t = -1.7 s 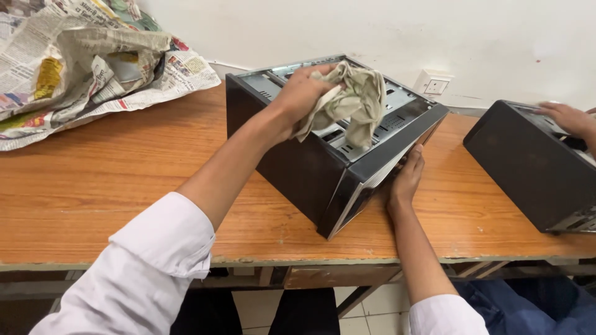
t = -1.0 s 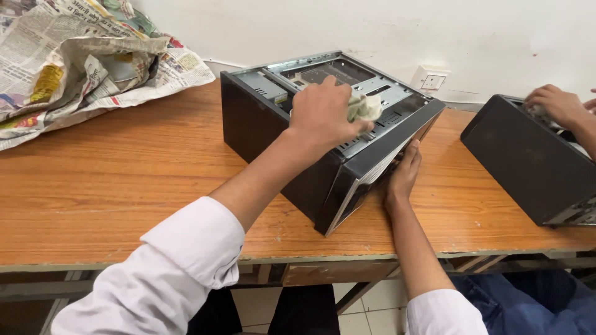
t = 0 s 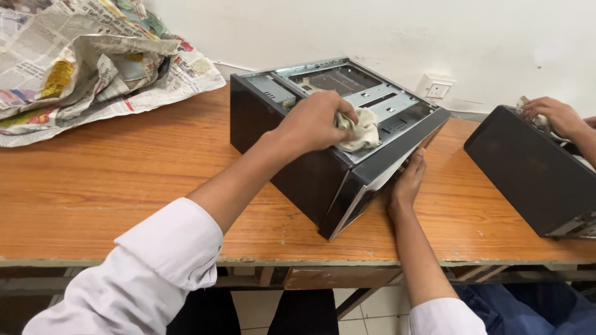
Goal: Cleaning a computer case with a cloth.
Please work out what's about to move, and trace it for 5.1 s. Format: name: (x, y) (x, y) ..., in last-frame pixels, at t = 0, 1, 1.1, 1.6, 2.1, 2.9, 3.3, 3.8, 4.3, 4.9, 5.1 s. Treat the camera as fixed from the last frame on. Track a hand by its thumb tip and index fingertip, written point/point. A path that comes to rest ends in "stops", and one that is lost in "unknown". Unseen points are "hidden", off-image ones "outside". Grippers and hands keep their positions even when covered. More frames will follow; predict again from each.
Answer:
beige cleaning cloth: (360, 130) (357, 94) (352, 91) (352, 95) (371, 110) (373, 111) (360, 102) (349, 94) (362, 105) (354, 103) (349, 100)
left hand: (355, 141)/(351, 128) (354, 106)/(359, 94) (338, 96)/(345, 84) (345, 93)/(351, 93) (369, 122)/(369, 106) (363, 117)/(369, 104) (353, 101)/(358, 92) (341, 92)/(346, 90) (356, 113)/(362, 102) (347, 106)/(358, 102) (332, 90)/(343, 90)

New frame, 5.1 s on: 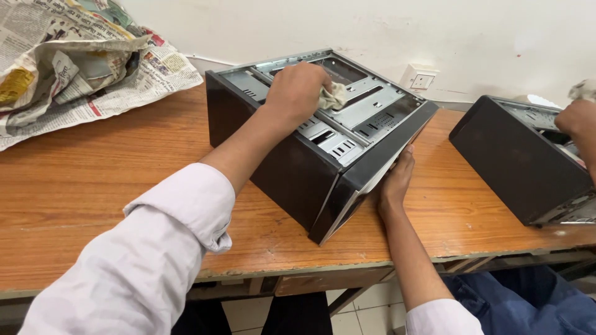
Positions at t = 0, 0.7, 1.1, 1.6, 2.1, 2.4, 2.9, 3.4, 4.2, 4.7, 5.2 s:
beige cleaning cloth: (332, 96) (264, 83) (292, 94) (262, 73) (267, 67) (266, 73) (260, 67) (299, 101) (243, 98) (203, 126) (289, 164)
left hand: (315, 86)/(326, 85) (247, 85)/(257, 70) (276, 97)/(291, 83) (245, 67)/(252, 57) (269, 76)/(263, 64) (254, 78)/(264, 63) (241, 67)/(253, 53) (285, 108)/(301, 94) (245, 121)/(250, 102) (211, 131)/(194, 121) (296, 184)/(294, 162)

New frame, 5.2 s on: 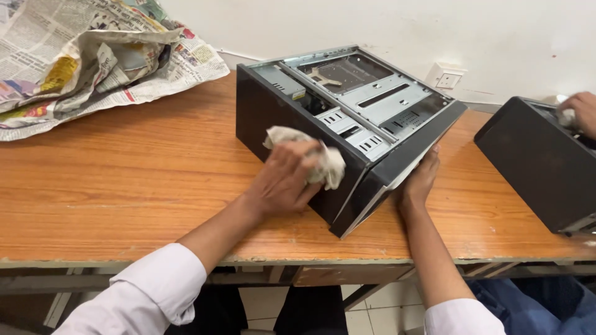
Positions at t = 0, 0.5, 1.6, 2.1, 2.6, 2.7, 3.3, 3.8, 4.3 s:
beige cleaning cloth: (315, 158) (289, 117) (293, 123) (327, 143) (302, 125) (306, 128) (340, 209) (328, 220) (350, 211)
left hand: (320, 178)/(320, 157) (325, 174)/(309, 114) (325, 169)/(307, 119) (348, 225)/(356, 161) (309, 157)/(316, 122) (305, 154)/(317, 115) (344, 239)/(361, 226) (332, 246)/(346, 235) (336, 232)/(344, 213)

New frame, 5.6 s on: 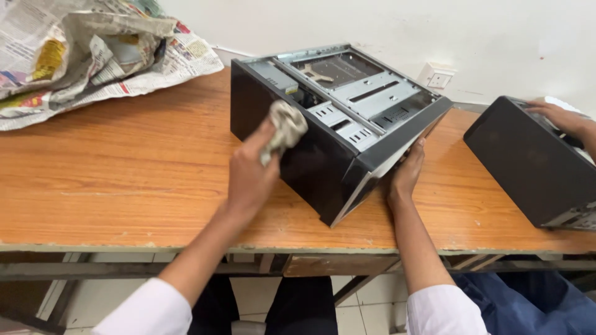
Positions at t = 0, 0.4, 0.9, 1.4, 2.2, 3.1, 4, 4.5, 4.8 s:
beige cleaning cloth: (285, 128) (238, 99) (268, 107) (254, 108) (268, 112) (280, 114) (237, 95) (221, 109) (221, 110)
left hand: (275, 149)/(283, 126) (238, 119)/(236, 97) (260, 129)/(268, 92) (249, 139)/(249, 102) (255, 145)/(263, 99) (258, 137)/(274, 95) (248, 108)/(226, 88) (246, 110)/(227, 106) (244, 110)/(229, 109)
right hand: (422, 141)/(403, 136) (421, 143)/(407, 137) (423, 146)/(407, 138) (421, 146)/(408, 139) (423, 146)/(408, 140) (423, 146)/(407, 140) (424, 146)/(409, 142) (399, 167)/(395, 169) (319, 199)/(389, 180)

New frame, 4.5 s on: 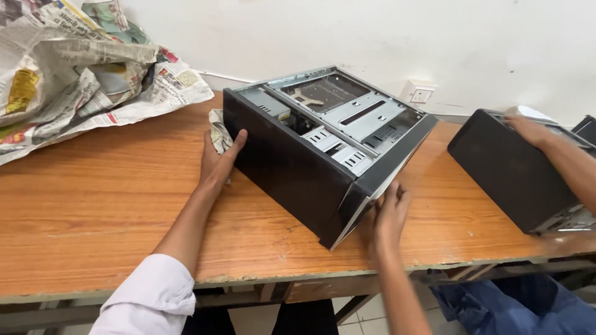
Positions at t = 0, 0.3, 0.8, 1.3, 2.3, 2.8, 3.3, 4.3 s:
beige cleaning cloth: (220, 131) (220, 133) (249, 210) (323, 270) (389, 256) (297, 186) (310, 175) (296, 170)
open black computer case: (326, 151) (327, 153) (339, 159) (331, 159) (338, 145) stops
left hand: (245, 133)/(225, 128) (243, 132)/(226, 131) (289, 220)/(237, 205) (326, 310)/(309, 262) (370, 297)/(381, 250) (282, 207)/(269, 166) (316, 206)/(314, 174) (295, 196)/(284, 174)
right hand: (397, 183)/(392, 184) (323, 219)/(389, 196) (388, 222)/(397, 200) (413, 207)/(409, 189) (424, 171)/(412, 166) stops

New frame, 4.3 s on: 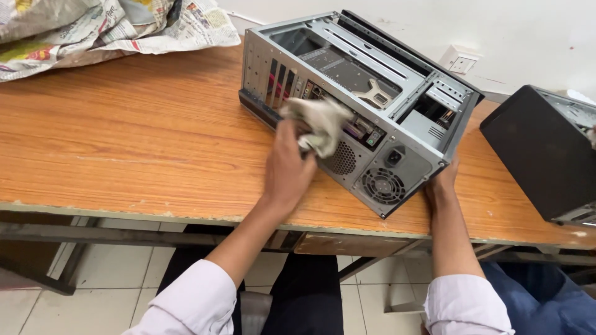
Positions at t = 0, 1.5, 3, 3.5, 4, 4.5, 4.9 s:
beige cleaning cloth: (317, 123) (348, 112) (301, 109) (257, 93) (268, 107) (240, 81) (282, 118)
left hand: (312, 151)/(303, 126) (329, 143)/(337, 120) (310, 139)/(312, 116) (268, 119)/(249, 90) (272, 126)/(270, 95) (262, 120)/(251, 90) (287, 139)/(283, 114)

